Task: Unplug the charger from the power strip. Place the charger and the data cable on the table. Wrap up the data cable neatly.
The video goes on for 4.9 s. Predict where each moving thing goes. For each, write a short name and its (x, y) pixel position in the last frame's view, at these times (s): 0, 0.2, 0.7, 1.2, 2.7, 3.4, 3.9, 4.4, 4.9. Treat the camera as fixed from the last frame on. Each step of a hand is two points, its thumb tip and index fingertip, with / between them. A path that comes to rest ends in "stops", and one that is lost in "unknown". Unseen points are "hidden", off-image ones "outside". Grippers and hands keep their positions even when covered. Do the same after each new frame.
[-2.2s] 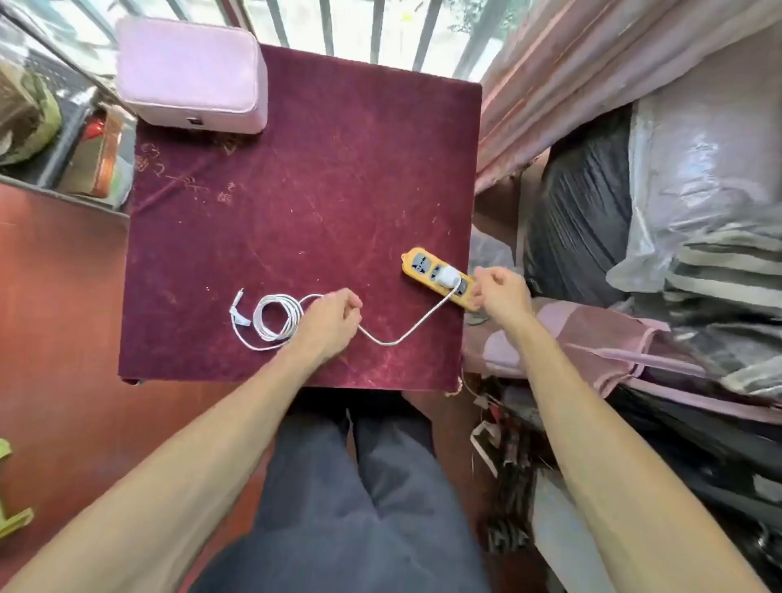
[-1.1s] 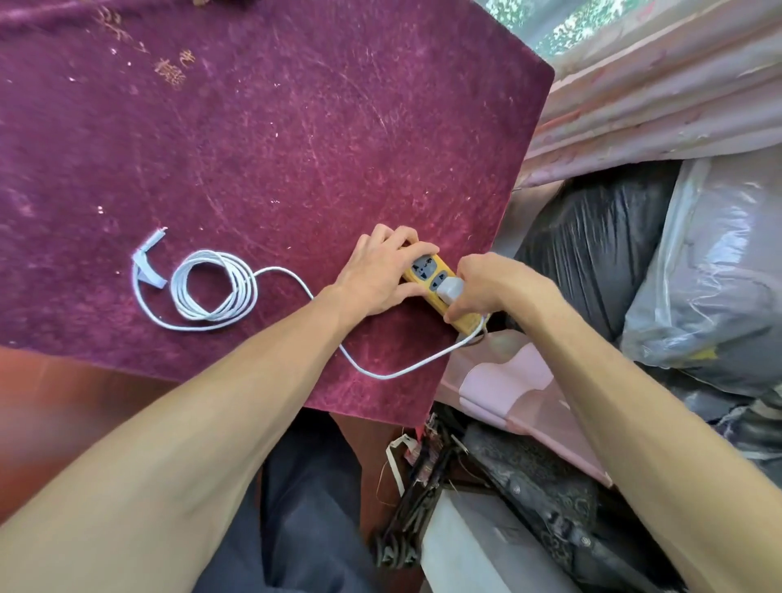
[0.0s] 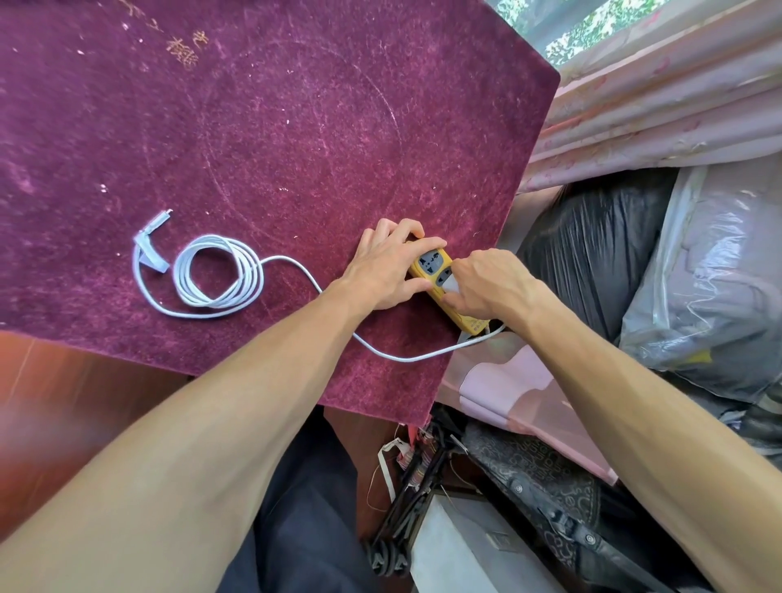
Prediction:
white charger plug: (451, 284) (451, 284) (450, 283) (552, 341) hidden hidden outside (24, 269) outside
white data cable: (247, 274) (247, 274) (247, 274) (247, 274) (415, 436) (421, 413) (261, 319) (265, 292) (411, 276)
left hand: (432, 281)/(441, 241) (432, 283)/(441, 241) (431, 281)/(441, 239) (435, 306)/(448, 287) unknown
right hand: (441, 285)/(468, 275) (445, 286)/(470, 277) (446, 286)/(470, 278) (500, 345)/(517, 317) unknown

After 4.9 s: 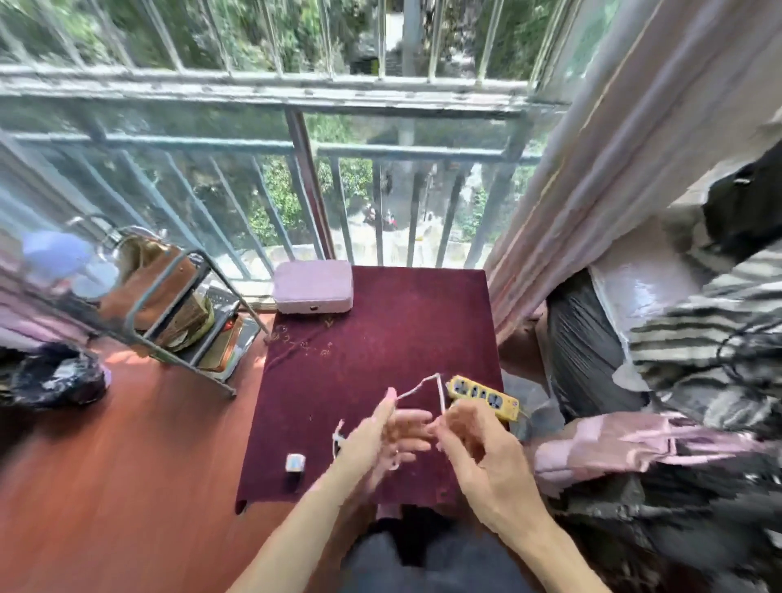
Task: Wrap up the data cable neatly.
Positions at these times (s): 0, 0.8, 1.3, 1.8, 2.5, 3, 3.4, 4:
white data cable: (422, 385) (428, 411) (467, 411) (423, 405) (401, 421) (453, 425) (443, 417) (426, 412)
left hand: (394, 394)/(430, 425) (472, 414)/(502, 379) (547, 472)/(630, 460) (485, 374)/(527, 337) (421, 375)/(465, 334) (517, 416)/(524, 425) (487, 371)/(534, 463) (504, 421)/(540, 349)
right hand: (438, 430)/(439, 428) (469, 423)/(472, 393) (470, 290)/(449, 266) (443, 400)/(424, 394) (449, 492)/(436, 475) (470, 396)/(454, 383) (473, 347)/(461, 342) (459, 387)/(434, 416)

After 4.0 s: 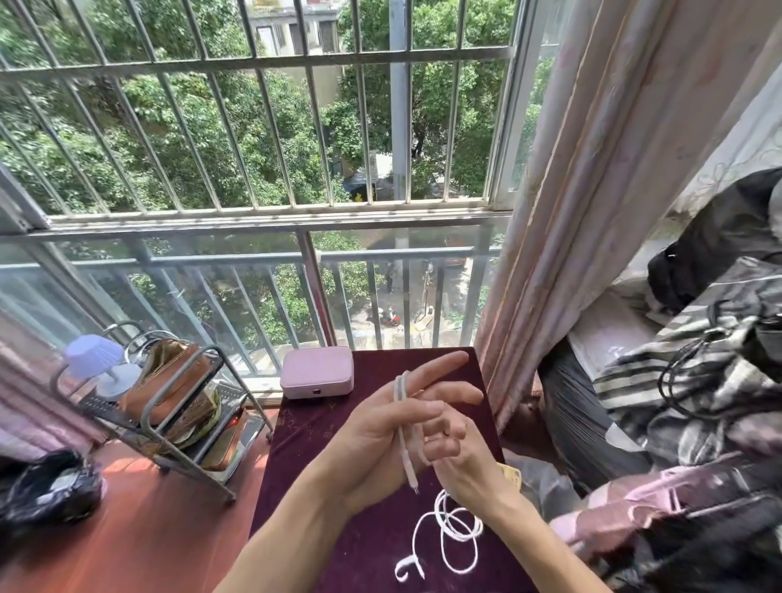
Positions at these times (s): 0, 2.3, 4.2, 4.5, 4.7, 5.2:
white data cable: (409, 446) (415, 428) (418, 433) (398, 421) (388, 418) (394, 412)
left hand: (449, 416)/(472, 368) (435, 360)/(457, 346) unknown
right hand: (434, 422)/(412, 440) (418, 420)/(409, 441) (441, 366)/(431, 372) (429, 409)/(430, 396) (407, 389)/(401, 365) (422, 383)/(405, 386)

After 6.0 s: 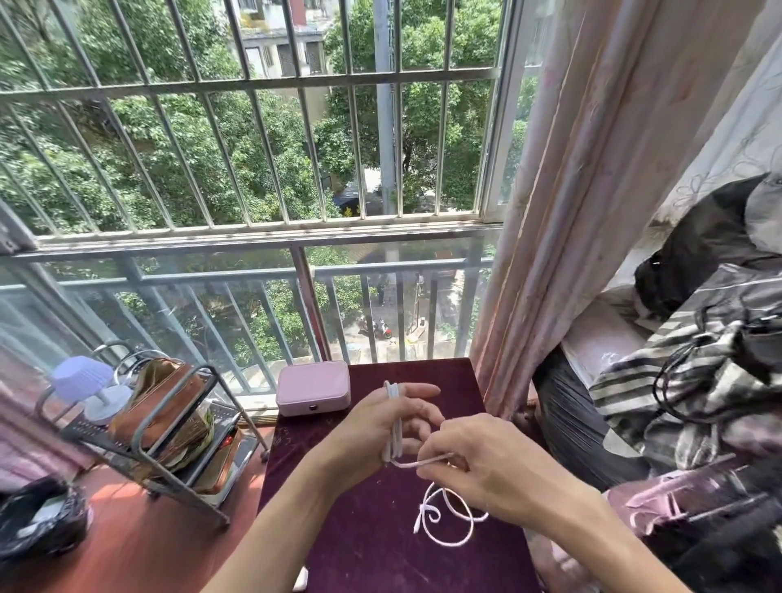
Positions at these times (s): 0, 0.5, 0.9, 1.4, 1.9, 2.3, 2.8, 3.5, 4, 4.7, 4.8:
white data cable: (396, 434) (423, 452) (415, 451) (398, 410) (385, 430) (400, 440) (396, 435) (393, 420) (388, 434) (409, 426) (398, 413)
left hand: (428, 408)/(439, 397) (451, 406)/(482, 460) (445, 401)/(476, 452) (427, 374)/(449, 390) (407, 379)/(425, 388) (431, 412)/(436, 467) (426, 406)/(440, 444) (416, 388)/(428, 380) (423, 425)/(438, 420) (436, 395)/(459, 428) (422, 377)/(442, 397)
right hand: (413, 467)/(416, 465) (427, 426)/(435, 417) (430, 396)/(426, 400) (413, 432)/(418, 465) (393, 477)/(405, 479) (410, 439)/(422, 432) (421, 383)/(418, 388) (395, 460)/(403, 485) (405, 464)/(420, 457) (433, 374)/(425, 384) (434, 384)/(422, 403)

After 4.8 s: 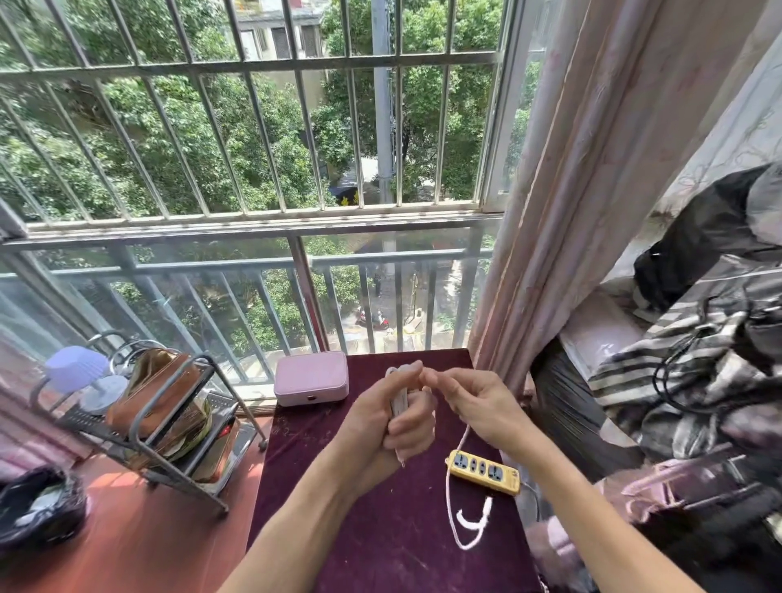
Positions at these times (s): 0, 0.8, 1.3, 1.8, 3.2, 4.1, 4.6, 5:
white data cable: (400, 403) (390, 403) (429, 443) (423, 424) (406, 414) (408, 406) (414, 408) (430, 415)
left hand: (424, 368)/(444, 388) (420, 395)/(422, 398) (431, 396)/(459, 473) (416, 377)/(394, 422) (425, 386)/(436, 418) (413, 371)/(441, 383) (410, 380)/(450, 365) (397, 398)/(449, 415)
right hand: (435, 375)/(423, 393) (411, 464)/(428, 468) (449, 420)/(456, 415) (447, 410)/(436, 414) (420, 444)/(412, 444) (441, 438)/(425, 400) (447, 431)/(437, 386) (471, 433)/(455, 391)

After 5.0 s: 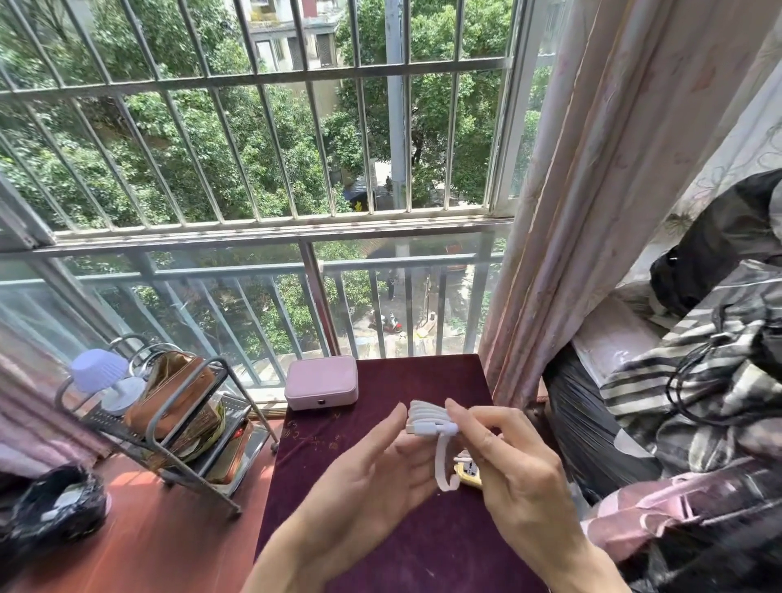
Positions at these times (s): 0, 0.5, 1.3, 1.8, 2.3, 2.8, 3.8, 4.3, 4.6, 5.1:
white data cable: (431, 424) (433, 426) (447, 422) (450, 431) (449, 434) (446, 430) (437, 423) (441, 422) (442, 431) (445, 435)
left hand: (397, 406)/(450, 424) (440, 419)/(439, 432) (428, 386)/(427, 431) (454, 426)/(458, 435) (455, 432)/(449, 458) (441, 417)/(442, 441) (432, 408)/(439, 432) (439, 411)/(437, 433) (443, 420)/(445, 433) (457, 446)/(448, 444)
right hand: (473, 443)/(456, 400) (467, 426)/(441, 388) (449, 434)/(444, 430) (448, 403)/(461, 358) (449, 398)/(447, 432) (458, 402)/(441, 418) (433, 444)/(444, 419) (437, 456)/(438, 447) (452, 425)/(450, 424) (450, 415)/(447, 414)

